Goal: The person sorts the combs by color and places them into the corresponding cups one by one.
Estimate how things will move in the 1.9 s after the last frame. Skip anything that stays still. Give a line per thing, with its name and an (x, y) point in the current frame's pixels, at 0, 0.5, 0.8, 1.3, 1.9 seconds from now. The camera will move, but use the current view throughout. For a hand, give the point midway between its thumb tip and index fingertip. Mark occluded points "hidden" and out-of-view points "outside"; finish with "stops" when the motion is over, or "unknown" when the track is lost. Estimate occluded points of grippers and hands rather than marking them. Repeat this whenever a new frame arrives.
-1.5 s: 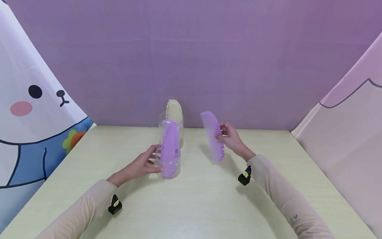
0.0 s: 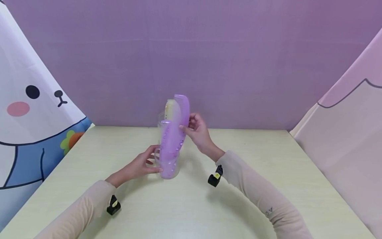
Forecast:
purple comb: (180, 124) (172, 135) (171, 139) (169, 144) (170, 145)
right hand: (182, 124) (175, 134) (174, 138) (173, 142) (175, 139)

